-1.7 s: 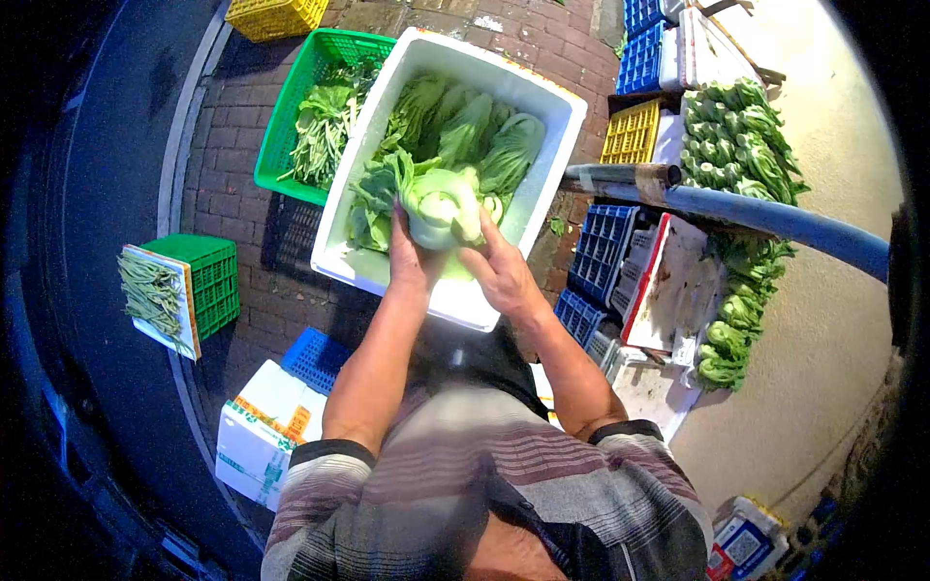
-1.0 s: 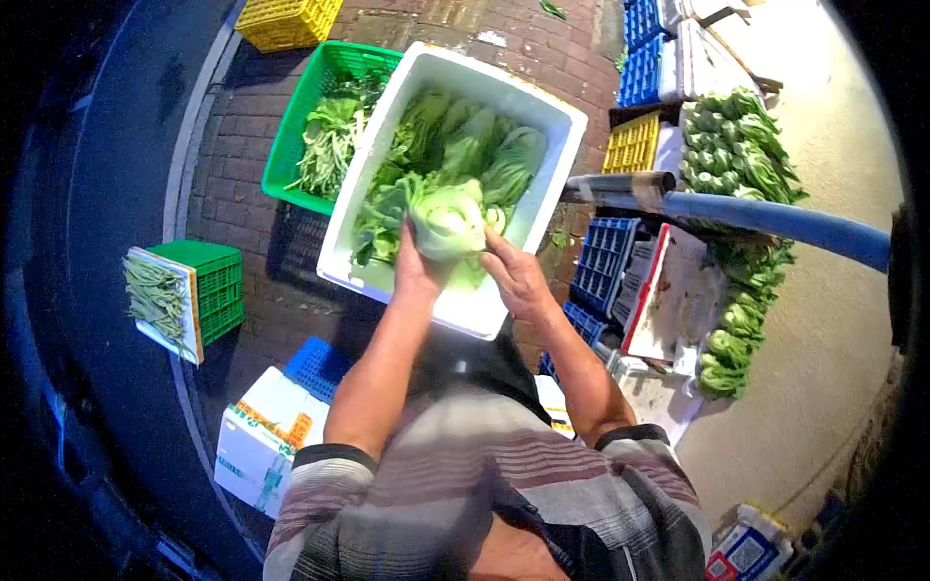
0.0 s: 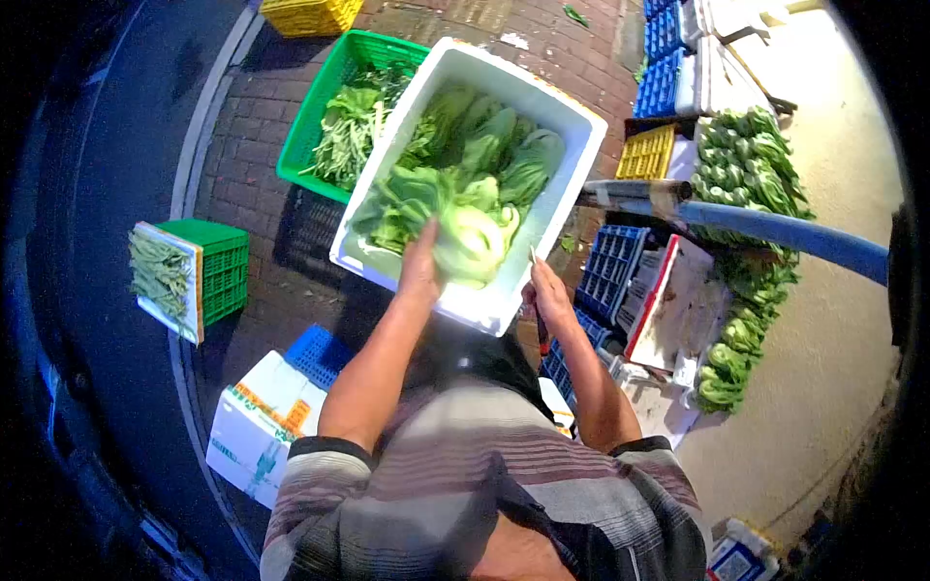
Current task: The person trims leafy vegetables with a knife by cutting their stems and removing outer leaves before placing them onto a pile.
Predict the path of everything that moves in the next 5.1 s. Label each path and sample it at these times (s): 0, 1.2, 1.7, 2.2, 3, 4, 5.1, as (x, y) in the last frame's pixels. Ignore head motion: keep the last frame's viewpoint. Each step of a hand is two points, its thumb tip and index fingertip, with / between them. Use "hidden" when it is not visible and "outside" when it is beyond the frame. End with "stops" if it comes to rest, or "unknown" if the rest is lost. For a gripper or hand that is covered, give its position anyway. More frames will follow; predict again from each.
red-handled knife: (539, 308) (588, 440) (731, 373) (727, 322) (695, 350) (549, 353) hidden
large bok choy: (448, 228) (640, 349) (775, 369) (772, 317) stops
small leafy bok choy: hidden hidden hidden hidden hidden (440, 202) (468, 239)
left hand: (435, 220)/(445, 221) (607, 375)/(610, 350) (733, 365)/(735, 339) (545, 283)/(533, 276) (501, 265)/(487, 261) (458, 193)/(440, 177) (486, 255)/(475, 221)
right hand: (533, 265)/(524, 262) (593, 410)/(601, 387) (756, 372)/(750, 366) (760, 310)/(747, 325) (723, 335)/(715, 335) (544, 334)/(537, 334) (502, 249)/(509, 215)

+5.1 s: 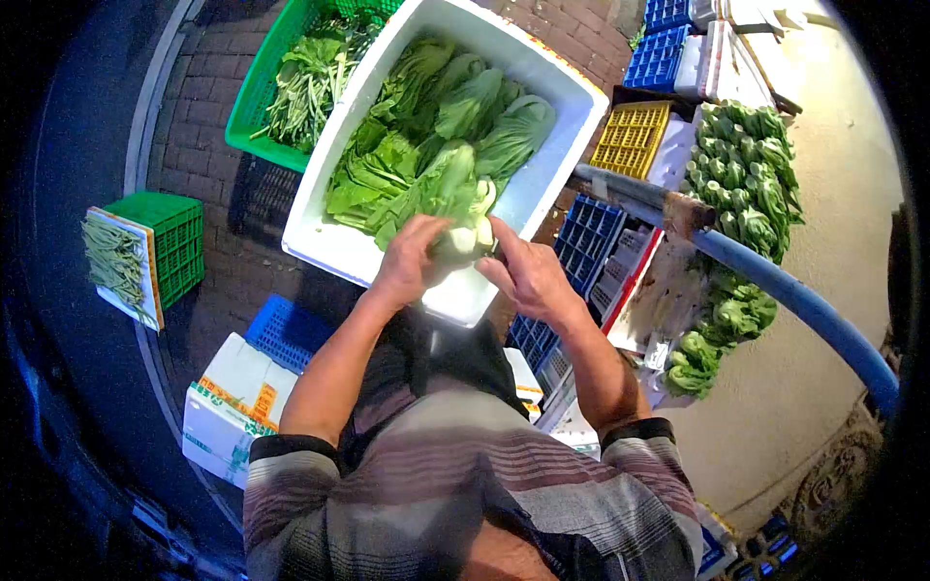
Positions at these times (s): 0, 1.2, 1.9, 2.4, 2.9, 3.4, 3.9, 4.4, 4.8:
red-handled knife: hidden hidden hidden hidden hidden hidden (615, 415) (699, 350) (682, 336)
small leafy bok choy: (443, 244) (389, 271) (369, 290) (354, 309) (347, 339) (450, 294) (631, 347) (725, 363) (710, 346)
left hand: (464, 264)/(452, 221) (400, 283)/(395, 246) (369, 299)/(383, 265) (365, 318)/(379, 284) (364, 334)/(380, 308) (425, 323)/(440, 283) (637, 391)/(662, 366) (507, 269)/(498, 258) (444, 265)/(432, 254)
right hand: (486, 263)/(496, 218) (429, 270)/(430, 222) (411, 293)/(405, 236) (408, 289)/(387, 250) (423, 272)/(408, 251) (490, 312)/(483, 286) (638, 395)/(632, 383) (718, 362)/(714, 360) (703, 343)/(700, 341)

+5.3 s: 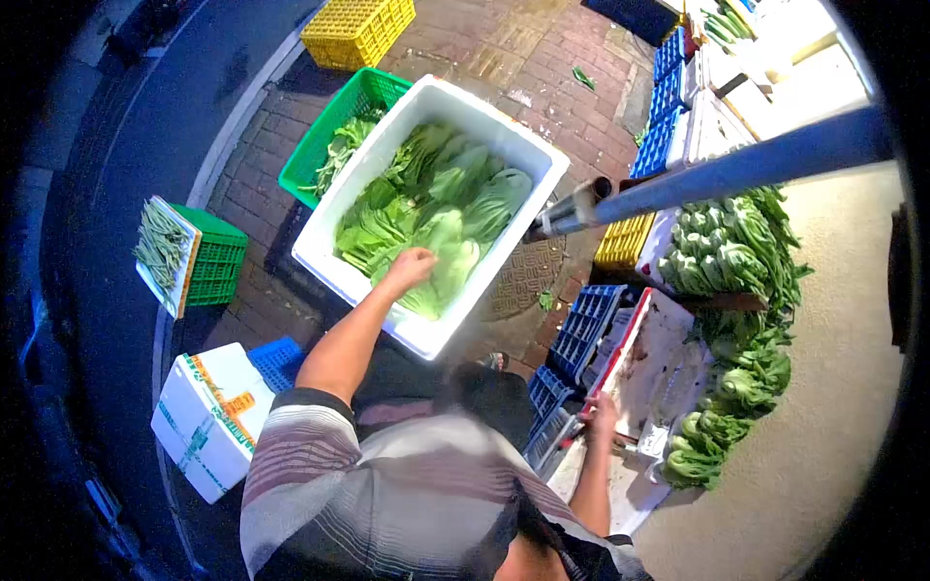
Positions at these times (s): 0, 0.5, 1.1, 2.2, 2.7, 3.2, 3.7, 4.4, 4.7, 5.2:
red-handled knife: (587, 417) (465, 362) hidden (452, 245) (442, 229) hidden hidden (391, 234) (401, 220) (455, 345)
large bok choy: (497, 203) (497, 203) (500, 201) (411, 204) (380, 199) (380, 197) (375, 206) (363, 207) (350, 209) (340, 198)
left hand: (436, 260)/(432, 258) (475, 203)/(471, 194) (519, 188)/(507, 182) (374, 220)/(366, 205) (353, 189)/(385, 192) (355, 191)/(394, 194) (351, 195)/(385, 201) (341, 201)/(372, 205) (328, 203)/(358, 203) (310, 210)/(354, 205)
right hand: (603, 394)/(598, 395) (457, 335)/(458, 332) (467, 408)/(468, 402) (442, 234)/(439, 217) (431, 215)/(442, 206) (385, 239)/(424, 198) (395, 238)/(417, 199) (388, 241)/(407, 203) (402, 238)/(408, 209) (454, 335)/(457, 348)

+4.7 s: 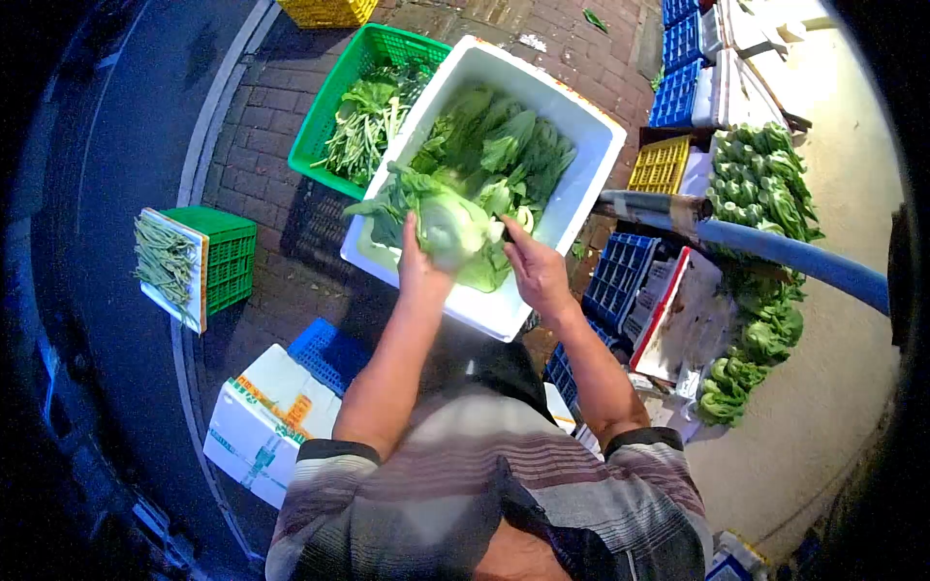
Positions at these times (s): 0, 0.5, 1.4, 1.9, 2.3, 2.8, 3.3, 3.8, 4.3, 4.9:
red-handled knife: (504, 229) (546, 334) (667, 414) (702, 438) (710, 407) (704, 403) (639, 407) (613, 376) (571, 327) (549, 250)
large bok choy: (436, 218) (429, 211) (663, 369) (747, 435) (748, 400) stops
small bok choy: (509, 142) (509, 142) (509, 142) (509, 142) (509, 142) (509, 142) (509, 142) (512, 142) (506, 180) (502, 238)
left hand: (406, 213)/(436, 205) (390, 227)/(437, 210) (631, 376)/(629, 360) (729, 411)/(725, 389) (612, 321)/(600, 311) (569, 284)/(557, 279) (541, 210)/(524, 204) (530, 136)/(515, 126) (508, 191)/(498, 162) (503, 269)/(493, 230)
right hand: (508, 250)/(511, 218) (546, 327)/(547, 337) (614, 400)/(613, 391) (724, 438)/(722, 430) (741, 396)/(728, 400) (737, 397)/(724, 399) (666, 374)/(645, 374) (558, 394)/(548, 397) (575, 298)/(563, 295) (537, 245)/(544, 236)

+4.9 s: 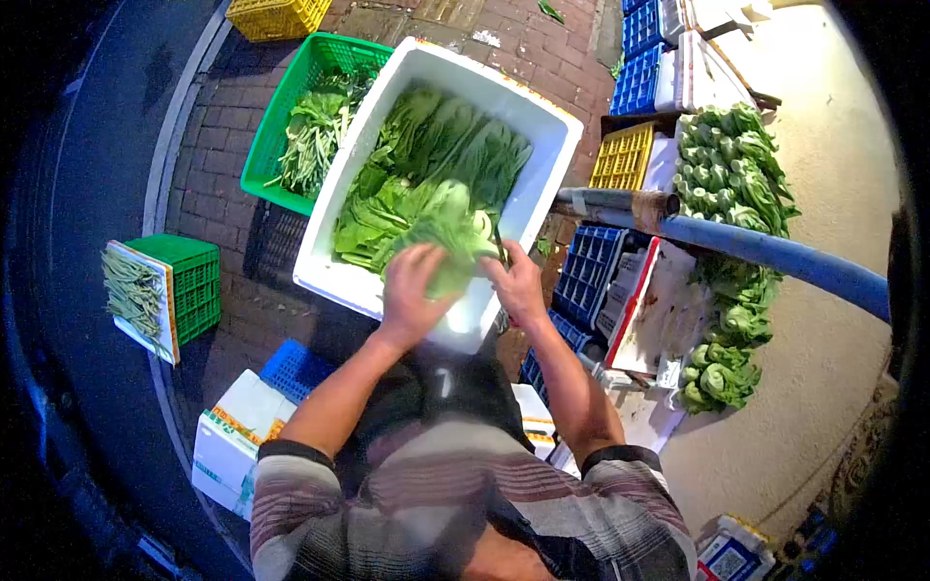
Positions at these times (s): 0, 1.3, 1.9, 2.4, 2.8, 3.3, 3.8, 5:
red-handled knife: (501, 261) hidden hidden hidden hidden (508, 320) (534, 328) (716, 379)
small bok choy: (448, 254) (512, 286) (517, 298) (523, 306) (520, 312) (523, 311) (503, 314) (762, 375)
left hand: (451, 288)/(435, 248) (470, 246)/(497, 251) (476, 255)/(500, 260) (478, 256)/(504, 265) (477, 259)/(500, 266) (468, 253)/(495, 258) (449, 248)/(474, 251) (631, 338)/(620, 323)
right hand: (487, 258)/(495, 246) (495, 328)/(522, 283) (498, 336)/(523, 290) (508, 337)/(527, 294) (517, 333)/(524, 303) (502, 332)/(519, 294) (542, 324)/(538, 311) (747, 367)/(739, 370)

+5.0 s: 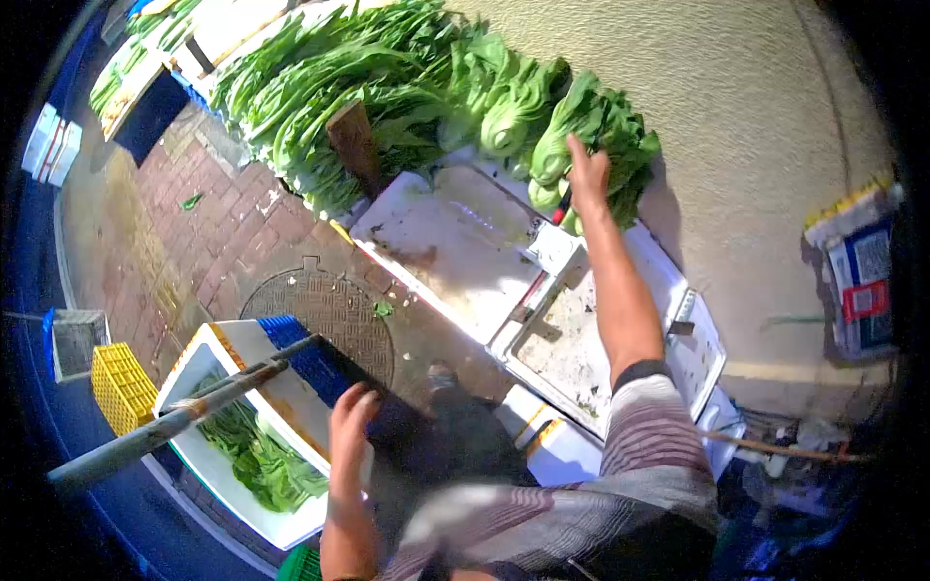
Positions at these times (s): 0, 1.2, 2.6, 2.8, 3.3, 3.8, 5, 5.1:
red-handled knife: (564, 206) (476, 445) (409, 496) (317, 499) (270, 497) (287, 499) (263, 488) (264, 488)
small bok choy: (570, 131) (437, 339) stops
pale bok choy: (229, 495) (229, 495) (219, 498) (217, 512) (220, 525) (226, 518) (237, 513) (231, 521)
left hand: (364, 401)/(360, 388) (266, 443)/(260, 447) (241, 480)/(251, 481) (252, 507)/(262, 500) (266, 521)/(270, 513) (271, 515)/(273, 504) (282, 511)/(285, 505) (274, 517)/(278, 512)
right hand: (565, 141)/(572, 152) (449, 424)/(454, 427) (374, 479)/(379, 473) (305, 502)/(311, 493) (262, 502)/(266, 496) (270, 491)/(271, 487) (263, 495)/(260, 484) (262, 491)/(261, 482)

